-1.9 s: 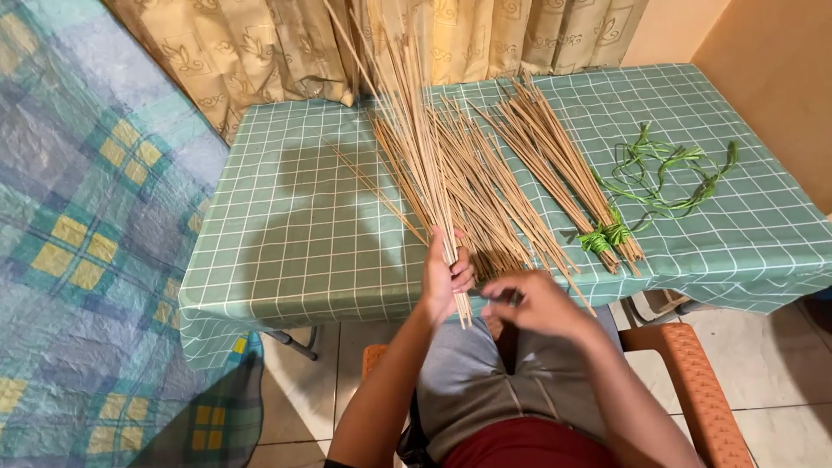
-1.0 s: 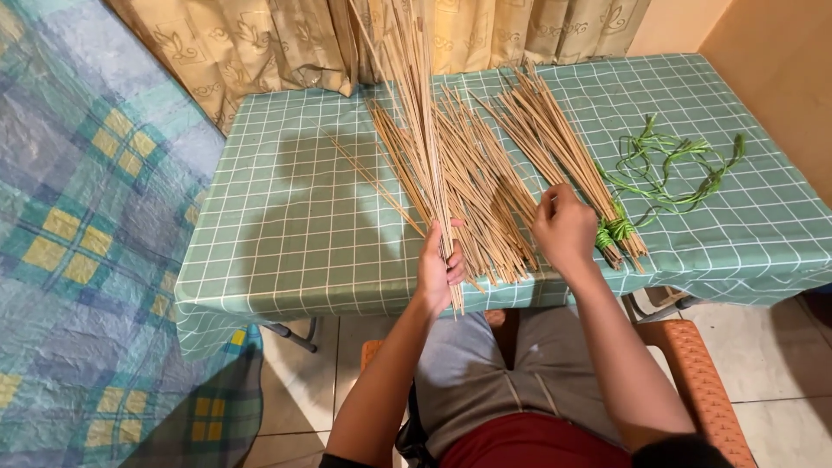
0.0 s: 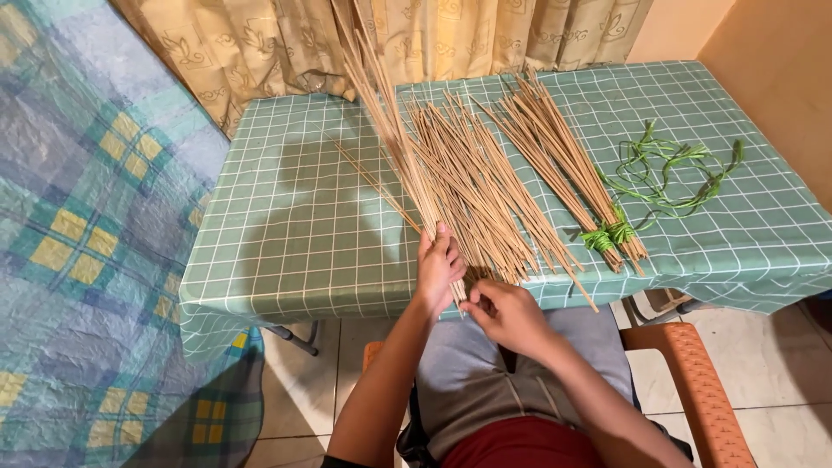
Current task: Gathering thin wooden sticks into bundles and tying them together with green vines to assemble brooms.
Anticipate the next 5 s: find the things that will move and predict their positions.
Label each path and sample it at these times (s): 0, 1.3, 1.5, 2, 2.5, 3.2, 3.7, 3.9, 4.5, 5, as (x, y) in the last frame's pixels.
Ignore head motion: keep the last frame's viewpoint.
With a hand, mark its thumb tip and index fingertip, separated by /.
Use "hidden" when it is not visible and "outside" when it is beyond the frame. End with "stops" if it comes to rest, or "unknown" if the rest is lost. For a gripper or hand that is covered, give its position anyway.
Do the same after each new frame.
untied bundle of thin wooden sticks: (404, 159) (424, 156) (422, 154) (422, 154) (415, 153) (405, 153) (418, 159) (423, 160) (426, 155) (415, 154)
left hand: (436, 222)/(447, 232) (432, 225)/(462, 238) (431, 225)/(459, 243) (432, 226)/(457, 246) (430, 226)/(453, 242) (451, 226)/(457, 243) (418, 229)/(457, 249) (425, 229)/(463, 251) (427, 230)/(456, 251) (436, 220)/(462, 237)
right hand: (465, 308)/(473, 302) (499, 243)/(507, 239) (503, 241)/(511, 239) (514, 235)/(518, 237) (551, 239)/(552, 220) (464, 305)/(465, 296) (464, 319)/(470, 295) (470, 313)/(475, 297) (501, 237)/(507, 235) (520, 251)/(523, 266)

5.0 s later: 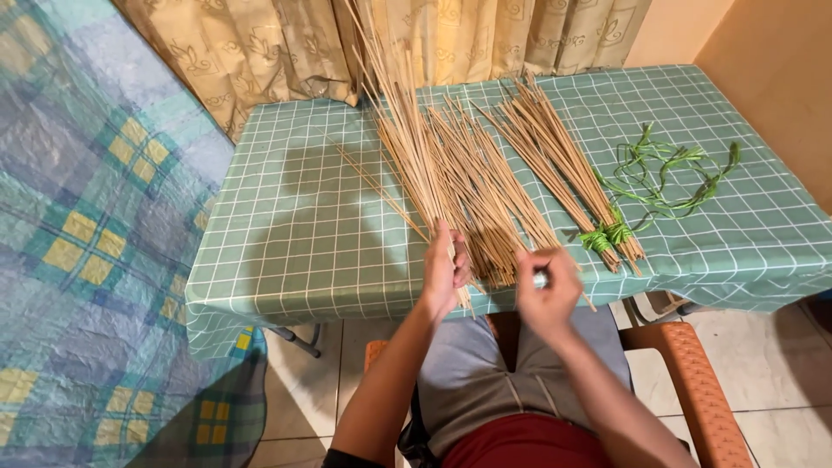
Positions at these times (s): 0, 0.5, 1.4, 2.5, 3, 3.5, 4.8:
left hand: (436, 223)/(461, 239) (455, 225)/(457, 245) (423, 226)/(454, 248) (489, 226)/(473, 230) (478, 212)/(468, 221) (464, 205)/(455, 217) (462, 228)/(457, 251)
right hand: (518, 253)/(520, 267) (470, 301)/(479, 306) (550, 252)/(558, 259) (482, 280)/(483, 258) (481, 284)/(481, 279) (488, 294)/(479, 293) (515, 237)/(522, 241)

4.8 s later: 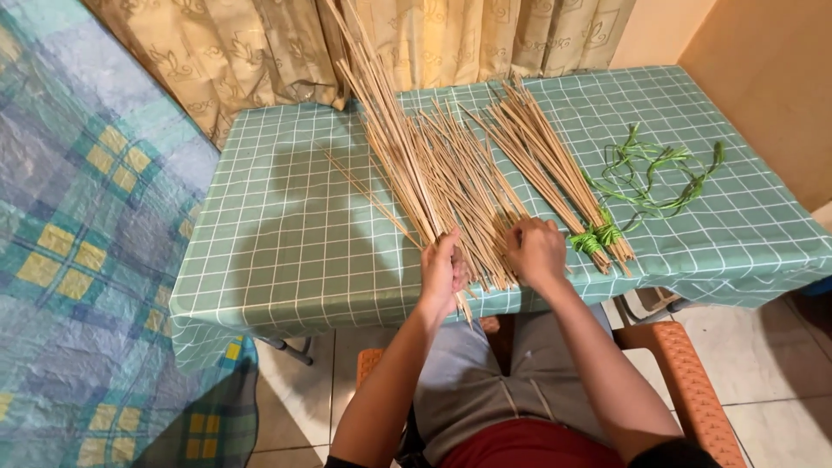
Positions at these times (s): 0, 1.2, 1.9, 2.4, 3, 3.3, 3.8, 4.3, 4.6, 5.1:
untied bundle of thin wooden sticks: (402, 162) (421, 150) (395, 170) (400, 159) (407, 159) (405, 158) (411, 174) (392, 166) (391, 169) (395, 155)
left hand: (454, 230)/(450, 254) (472, 207)/(475, 231) (469, 226)/(483, 266) (453, 218)/(450, 259) (455, 226)/(449, 262) (459, 227)/(452, 261) (460, 224)/(449, 241) (450, 218)/(460, 255) (442, 217)/(454, 251) (448, 228)/(454, 256)
right hand: (508, 238)/(515, 241) (476, 290)/(476, 291) (511, 265)/(489, 261) (529, 260)/(543, 250) (557, 247)/(561, 235) (575, 242)/(574, 241) (487, 292)/(483, 298) (460, 308)/(461, 307) (468, 305)/(473, 290) (531, 226)/(534, 219)

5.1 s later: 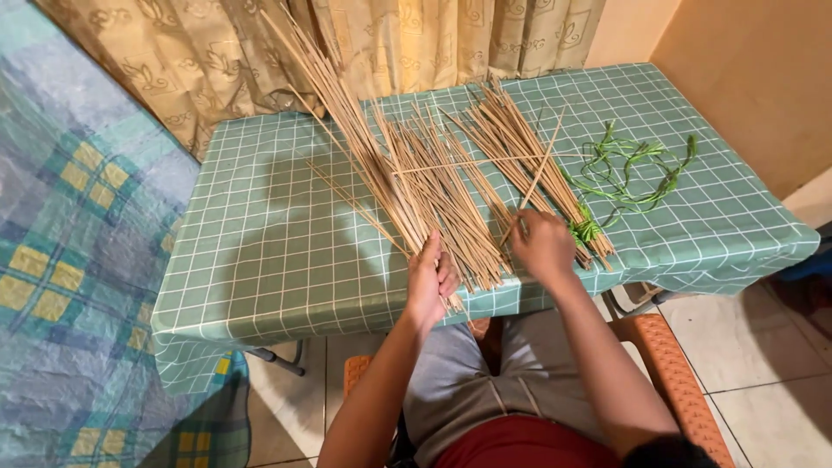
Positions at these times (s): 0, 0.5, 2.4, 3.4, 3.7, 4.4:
untied bundle of thin wooden sticks: (373, 162) (381, 163) (384, 167) (411, 167) (408, 168) (455, 171)
thin wooden stick: (473, 162) (473, 162) (473, 162) (500, 169) (501, 162) hidden
left hand: (429, 233)/(437, 260) (435, 230)/(436, 263) (439, 235)/(442, 259) (450, 243)/(437, 265) (446, 242)/(439, 265) (484, 265)/(475, 274)
right hand: (513, 226)/(515, 219) (521, 232)/(520, 210) (513, 447)/(512, 452) (487, 168)/(482, 173) (511, 167)/(514, 172) (471, 215)/(473, 214)

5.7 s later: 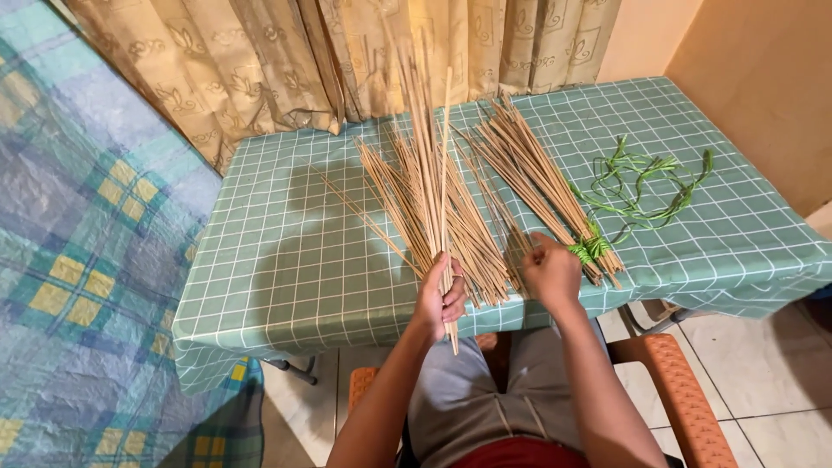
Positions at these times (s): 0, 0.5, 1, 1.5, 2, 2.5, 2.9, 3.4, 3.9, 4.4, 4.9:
untied bundle of thin wooden sticks: (432, 189) (419, 187) (431, 187) (495, 174) (442, 183) (435, 178) (426, 175) (420, 173) (391, 155) (412, 173) (390, 170)
few thin wooden sticks: hidden hidden hidden (452, 181) (452, 181) (468, 196) (466, 150) hidden hidden hidden hidden
left hand: (440, 252)/(457, 270) (456, 260)/(456, 270) (464, 275)/(463, 270) (509, 296)/(502, 285) (436, 247)/(458, 278) (431, 247)/(453, 278) (426, 245)/(451, 273) (464, 241)/(460, 256) (430, 196)/(445, 224) (474, 217)/(477, 253) (450, 218)/(440, 255)
right hand: (529, 258)/(528, 240) (474, 274)/(468, 255) (475, 261)/(474, 256) (473, 200)/(474, 182) (511, 255)/(530, 241) (531, 254)/(536, 261) (538, 237)/(538, 237) (460, 280)/(462, 276) (464, 270)/(469, 270) (527, 262)/(498, 247) (489, 263)/(494, 304)

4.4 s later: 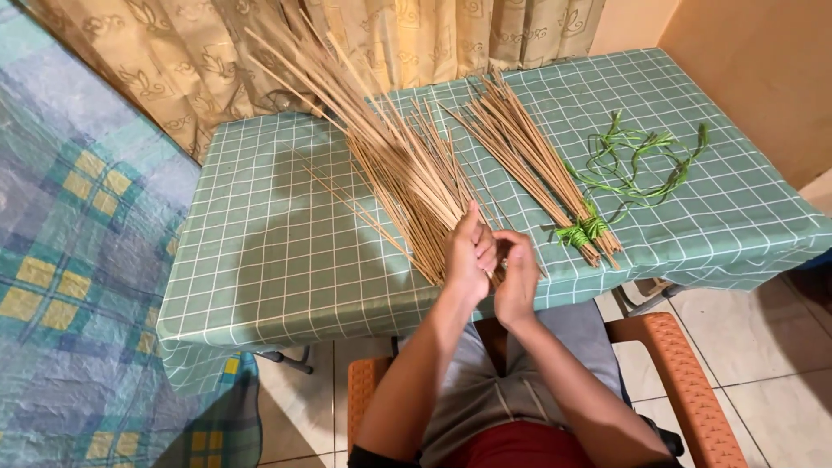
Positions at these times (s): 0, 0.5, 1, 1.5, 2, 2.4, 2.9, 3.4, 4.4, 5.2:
untied bundle of thin wooden sticks: (403, 156) (379, 154) (350, 156) (349, 159) (359, 158) (359, 161) (440, 171) (504, 158) (418, 168) (408, 169)
left hand: (470, 202)/(473, 240) (444, 203)/(435, 242) (411, 191)/(404, 231) (412, 193)/(405, 231) (430, 212)/(422, 247) (433, 222)/(425, 253) (485, 255)/(470, 279) (529, 286)/(522, 308) (410, 223)/(453, 234) (409, 224)/(446, 249)
right hand: (526, 247)/(494, 233) (485, 249)/(491, 289) (466, 242)/(476, 280) (465, 283)/(463, 279) (483, 262)/(477, 259) (485, 285)/(478, 287) (479, 244)/(509, 188) (486, 172)/(471, 173) (501, 213)/(503, 211) (507, 228)/(501, 229)

